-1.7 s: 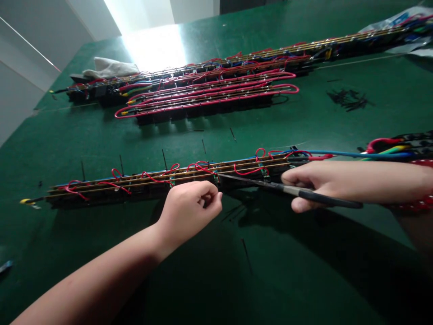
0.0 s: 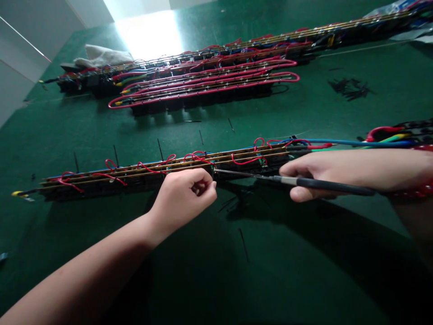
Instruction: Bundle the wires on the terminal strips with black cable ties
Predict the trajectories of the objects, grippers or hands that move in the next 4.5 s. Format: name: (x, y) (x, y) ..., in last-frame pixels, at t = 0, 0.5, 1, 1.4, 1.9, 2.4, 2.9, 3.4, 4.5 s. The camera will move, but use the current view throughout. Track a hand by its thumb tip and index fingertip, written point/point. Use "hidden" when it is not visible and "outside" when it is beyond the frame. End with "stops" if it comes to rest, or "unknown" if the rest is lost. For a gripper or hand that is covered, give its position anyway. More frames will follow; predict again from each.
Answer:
black and grey scissors: (274, 179) (268, 178) (267, 178) (266, 177) (271, 187) (266, 199) (262, 191) (281, 179) (291, 171)
long black terminal strip with wires: (180, 169) (180, 169) (180, 169) (180, 169) (180, 169) (180, 169) (187, 169) (235, 162) (248, 154)
black cable tie tail: (214, 176) (213, 176) (212, 176) (210, 178) (203, 151) (194, 144) stops
left hand: (211, 182)/(209, 192) (212, 183)/(209, 192) (210, 183)/(208, 192) (207, 186)/(205, 193) (199, 162)/(194, 170) (177, 154)/(175, 141) (164, 178)/(162, 164) (219, 170)/(213, 156) (232, 174)/(235, 174)
right hand: (279, 198)/(296, 196) (270, 198)/(291, 194) (256, 195)/(293, 194) (259, 197)/(296, 195) (266, 207)/(296, 199) (277, 218)/(293, 202) (266, 209)/(283, 196) (280, 197)/(300, 186) (294, 193)/(325, 189)

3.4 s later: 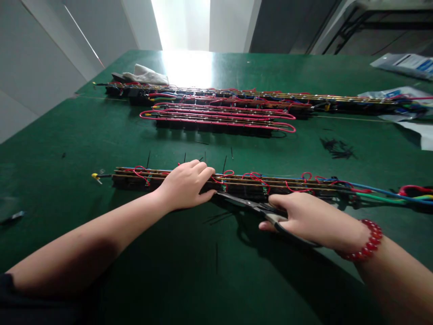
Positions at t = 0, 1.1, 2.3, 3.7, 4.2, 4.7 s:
black and grey scissors: (260, 209) (270, 203) (268, 204) (262, 203) (274, 191) (269, 187)
long black terminal strip with wires: (227, 184) (235, 181) stops
left hand: (213, 187)/(211, 175) (222, 193)/(225, 194) (226, 197)/(231, 195) (222, 151)/(223, 146) (230, 162)/(227, 164) (228, 160)/(229, 162)
right hand: (256, 223)/(276, 219) (266, 221)/(294, 226) (264, 225)/(288, 223) (271, 218)/(284, 218) (289, 202)/(293, 202) (281, 193)/(288, 195)

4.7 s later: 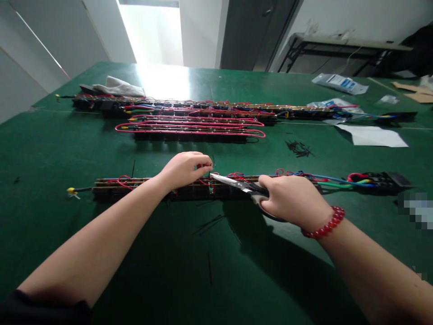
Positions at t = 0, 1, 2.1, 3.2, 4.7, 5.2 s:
black and grey scissors: (248, 188) (244, 187) (246, 213) (246, 213) (253, 212) (249, 214)
long black terminal strip with wires: (200, 189) (200, 189) (200, 189) (213, 186) (251, 182) (251, 181)
black cable tie tail: (212, 166) (211, 169) (204, 159) stops
left hand: (209, 167)/(210, 169) (210, 167)/(211, 169) (199, 160)/(201, 161) (156, 185)/(158, 184) (202, 181)/(196, 177) (202, 181)/(196, 177)
right hand: (259, 192)/(265, 193) (253, 191)/(260, 191) (245, 228)/(264, 225) (243, 229)/(262, 225) (253, 221)/(270, 230) (259, 224)/(270, 228)

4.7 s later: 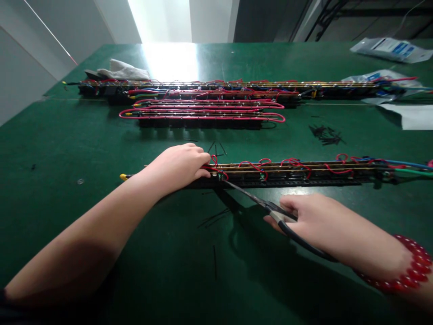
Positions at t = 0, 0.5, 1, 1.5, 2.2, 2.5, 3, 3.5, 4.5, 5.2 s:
left hand: (209, 171)/(203, 166) (209, 171)/(203, 166) (209, 171)/(203, 167) (209, 171)/(203, 167) (209, 170)/(203, 166) (208, 170)/(203, 165) (208, 170)/(203, 166) (208, 175)/(203, 170) (208, 176)/(203, 170) (215, 175)/(212, 172)
right hand: (266, 216)/(286, 228) (274, 220)/(287, 225) (269, 215)/(281, 220) (263, 218)/(279, 225) (258, 215)/(278, 227) (258, 212)/(276, 224) (262, 215)/(279, 228) (263, 223)/(280, 231) (264, 218)/(276, 226) (276, 229)/(288, 237)

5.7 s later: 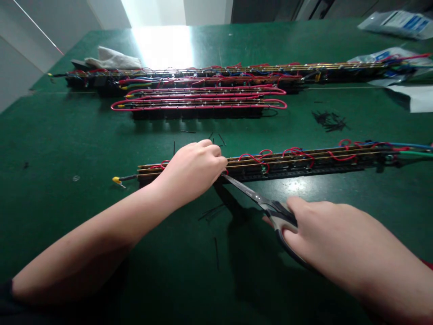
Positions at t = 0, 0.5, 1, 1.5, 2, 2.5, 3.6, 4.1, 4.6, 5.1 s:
black and grey scissors: (267, 207) (263, 205) (269, 197) (267, 193) (268, 194) (268, 196) (275, 198) (273, 198) (269, 171) (260, 169)
left hand: (222, 165)/(217, 170) (222, 163)/(220, 169) (223, 163)/(220, 168) (223, 164)/(220, 168) (214, 183)/(218, 168) (214, 183)/(218, 168) (216, 175)/(218, 171) (197, 135)/(196, 122) (218, 145)/(214, 155) (215, 146)/(215, 148)
right hand: (278, 220)/(294, 226) (271, 215)/(285, 223) (259, 206)/(282, 214) (265, 203)/(286, 209) (268, 203)/(285, 208) (267, 210)/(284, 215) (271, 220)/(295, 213) (269, 220)/(293, 213) (277, 181)/(286, 179) (269, 176)/(281, 174)

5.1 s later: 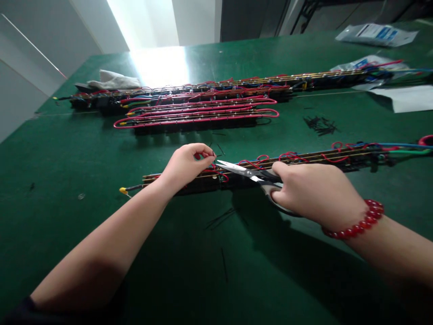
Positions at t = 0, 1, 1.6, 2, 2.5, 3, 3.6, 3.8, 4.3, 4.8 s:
black and grey scissors: (258, 176) (254, 169) (254, 169) (253, 167) (270, 204) (277, 199) (248, 198) (231, 184) (211, 180) (207, 181)
left hand: (214, 158)/(214, 159) (214, 157)/(215, 159) (213, 157)/(214, 159) (210, 153)/(210, 154) (204, 157)/(205, 160) (197, 150)/(201, 149) (177, 160)/(180, 154) (175, 158)/(182, 148) stops
right hand: (267, 183)/(279, 180) (265, 174)/(277, 172) (263, 174)/(276, 171) (264, 172)/(277, 169) (272, 225)/(298, 213) (272, 224)/(291, 223) (241, 216)/(254, 209) (222, 197)/(241, 197) (207, 191)/(231, 191) (206, 189)/(224, 188)

